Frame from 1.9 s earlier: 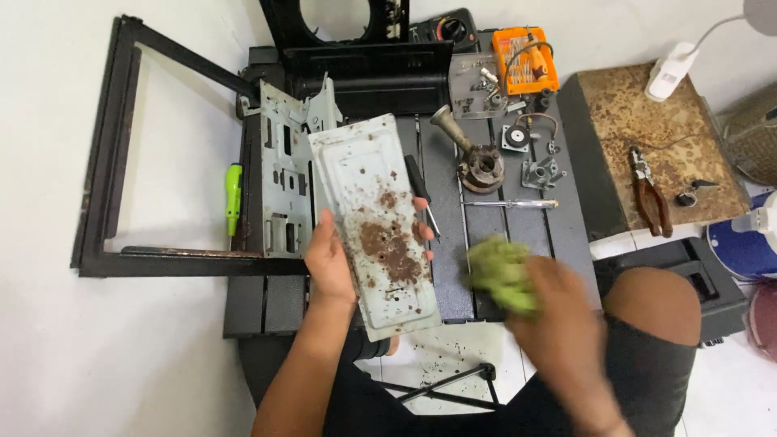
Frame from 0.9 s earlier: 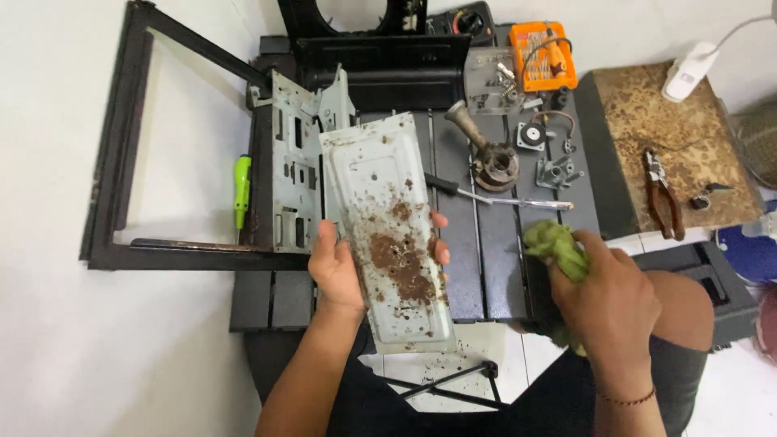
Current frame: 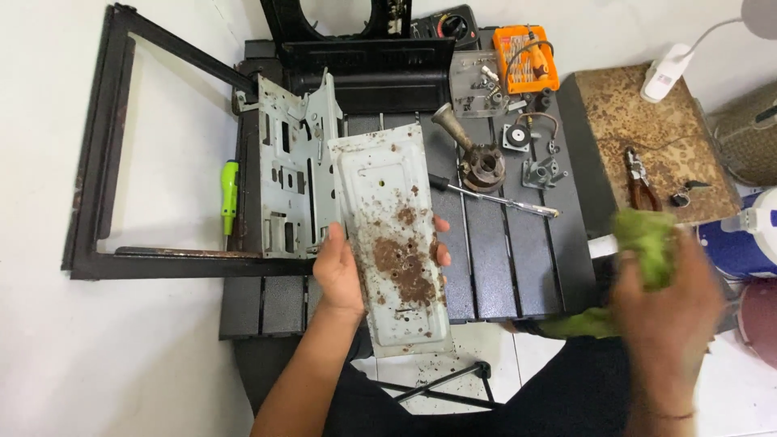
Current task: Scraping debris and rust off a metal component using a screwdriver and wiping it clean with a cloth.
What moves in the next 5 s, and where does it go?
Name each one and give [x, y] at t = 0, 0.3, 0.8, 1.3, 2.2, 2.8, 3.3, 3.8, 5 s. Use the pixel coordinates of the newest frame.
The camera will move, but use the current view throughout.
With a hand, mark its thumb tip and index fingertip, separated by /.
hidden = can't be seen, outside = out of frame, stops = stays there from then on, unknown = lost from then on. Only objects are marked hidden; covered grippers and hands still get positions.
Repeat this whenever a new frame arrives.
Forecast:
rusty light-grey metal plate: [391, 239] [389, 237] [385, 236] [421, 252] [443, 277] [435, 267] [422, 255] [425, 260] [453, 308]
green cloth: [641, 255] [512, 291] [482, 301] [461, 262] [469, 222] [469, 228] [469, 272] [452, 270] [456, 294]
left hand: [336, 226]/[421, 195] [326, 219]/[326, 216] [337, 206]/[410, 186] [397, 180]/[457, 237] [421, 211]/[427, 228] [432, 209]/[429, 216] [419, 202]/[432, 220] [413, 217]/[416, 227] [455, 244]/[457, 273]
right hand: [631, 257]/[672, 229] [455, 290]/[451, 250] [498, 316]/[488, 269] [421, 310]/[418, 293] [475, 239]/[473, 218] [459, 257]/[468, 240] [436, 318]/[424, 303] [460, 282]/[462, 282] [448, 326]/[452, 314]

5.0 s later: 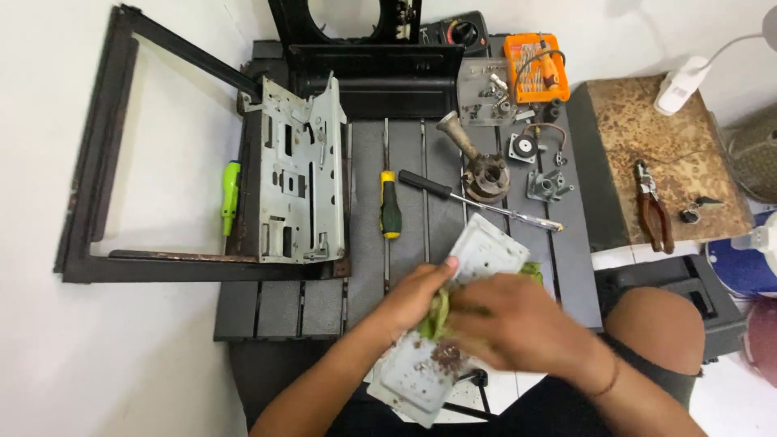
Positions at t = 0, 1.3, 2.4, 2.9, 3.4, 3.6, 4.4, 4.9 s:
rusty light-grey metal plate: [449, 320] [479, 284] [458, 285] [450, 284] [453, 291] [437, 288] [432, 285] [429, 295]
green cloth: [452, 308] [487, 273] [469, 275] [498, 279] [475, 288] [476, 284] [487, 303] [463, 291]
left hand: [453, 256]/[455, 284] [453, 257]/[482, 256] [426, 258]/[473, 257] [419, 248]/[458, 249] [440, 262]/[472, 271] [430, 259]/[472, 272] [434, 257]/[464, 275] [433, 254]/[468, 278]
right hand: [442, 340]/[447, 329] [480, 293]/[481, 256] [467, 281]/[468, 276] [447, 305]/[440, 296] [466, 276]/[454, 275] [449, 283]/[447, 251] [410, 349]/[399, 356] [447, 265]/[455, 265]

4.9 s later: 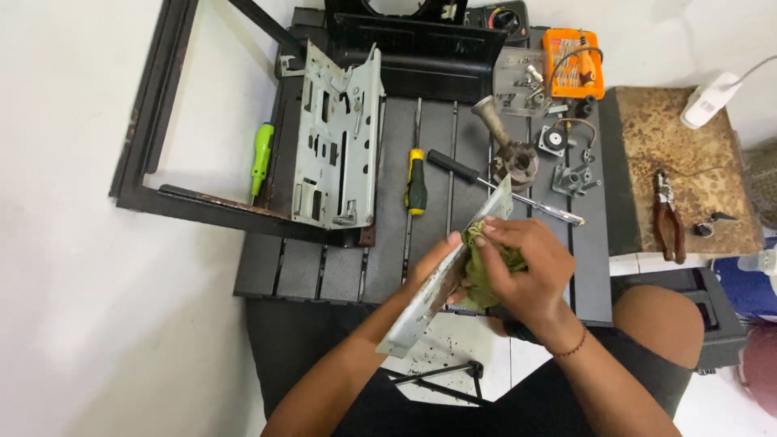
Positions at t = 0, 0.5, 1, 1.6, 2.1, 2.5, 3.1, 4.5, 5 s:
rusty light-grey metal plate: [447, 269] [444, 265] [436, 260] [434, 264] [432, 258] [432, 258] [433, 269] [461, 256] [459, 257]
green cloth: [488, 262] [500, 276] [509, 280] [515, 274] [507, 283] [517, 281] [519, 279] [533, 248] [515, 273]
left hand: [456, 231]/[487, 257] [434, 225]/[485, 225] [416, 224]/[487, 221] [419, 215]/[467, 212] [419, 229]/[481, 207] [420, 206]/[462, 198] [413, 227]/[451, 225] [444, 221]/[456, 203] [432, 223]/[440, 203]
right hand: [475, 236]/[483, 237] [442, 284]/[448, 259] [443, 286]/[441, 270] [437, 276]/[434, 268] [423, 315]/[411, 316] [459, 246]/[454, 237] [448, 286]/[442, 275] [549, 218]/[534, 226] [517, 242]/[499, 231]

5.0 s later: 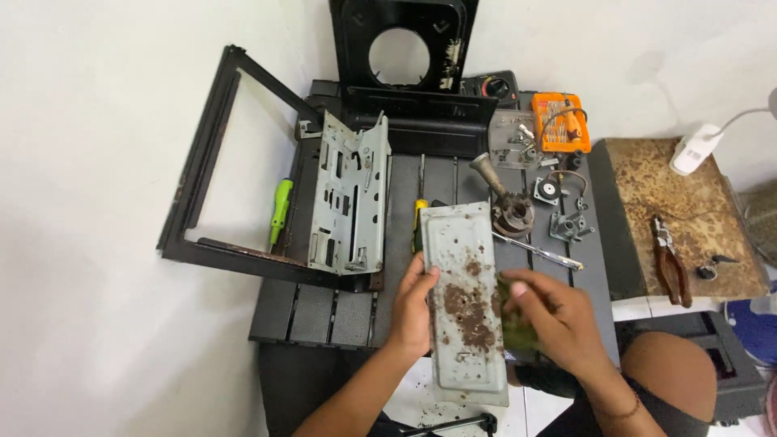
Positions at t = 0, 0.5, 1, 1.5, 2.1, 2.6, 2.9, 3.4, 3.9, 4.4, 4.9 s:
rusty light-grey metal plate: [465, 303] [494, 242] [461, 89] [417, 110] [420, 114] stops
green cloth: [517, 318] [515, 337] [523, 305] [519, 292] [514, 293] [561, 327] stops
slotted grey metal bracket: [350, 197] [350, 197] [350, 197] [350, 197] [350, 197] [350, 197] [351, 197] [377, 189] [452, 280] [471, 299] [487, 314]
left hand: [439, 271]/[445, 252] [454, 278]/[466, 253] [493, 309]/[501, 294] [492, 311]/[498, 296] [491, 310]/[497, 296] [491, 308]/[496, 298] [486, 304]/[482, 313] [481, 300]/[485, 300] [402, 267]/[421, 260] [452, 277]/[464, 264] [470, 318]/[474, 290]
right hand: [518, 289]/[501, 278] [531, 245]/[513, 229] [489, 74]/[467, 65] [433, 85]/[413, 91] [436, 95]/[432, 106] [374, 195]/[392, 195] [370, 203]/[378, 215] [397, 199]/[396, 210] [462, 308]/[486, 325] [516, 266]/[522, 226] [564, 227]/[522, 206]

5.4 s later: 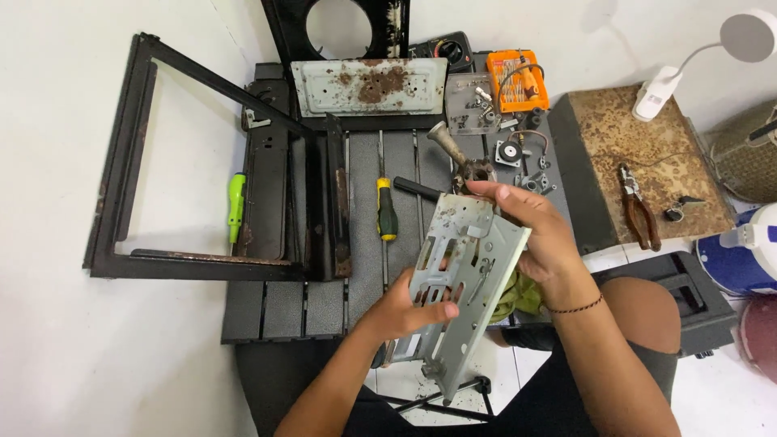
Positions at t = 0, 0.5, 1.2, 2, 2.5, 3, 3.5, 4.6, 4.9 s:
slotted grey metal bracket: [459, 289] [451, 287] [454, 301] [449, 308] stops
left hand: [455, 306]/[461, 275] [448, 287]/[450, 269] [438, 320]/[445, 273] [435, 316]/[453, 268] stops
right hand: [497, 191]/[475, 186] [502, 181]/[483, 189] [509, 192]/[463, 186] [499, 194]/[446, 206] [479, 197]/[449, 211] [503, 194]/[466, 190] [480, 196]/[456, 202] [481, 192]/[449, 201] [479, 191]/[447, 201]

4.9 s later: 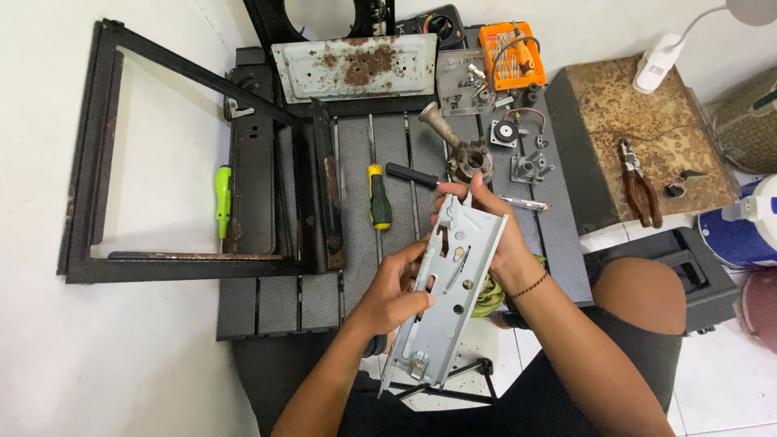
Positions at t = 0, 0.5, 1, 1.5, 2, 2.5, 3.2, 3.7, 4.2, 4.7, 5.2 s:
left hand: [433, 302]/[450, 255] [432, 297]/[452, 261] [429, 296]/[446, 266] [433, 282]/[447, 240] [431, 291]/[448, 257] stops
right hand: [474, 174]/[440, 186] [486, 180]/[453, 185] [482, 177]/[442, 172] [493, 177]/[466, 184] [478, 174]/[440, 182] [474, 172]/[434, 187] [489, 177]/[459, 177] [483, 174]/[445, 167] [504, 174]/[457, 165] [477, 176]/[446, 176] [495, 174]/[449, 160]

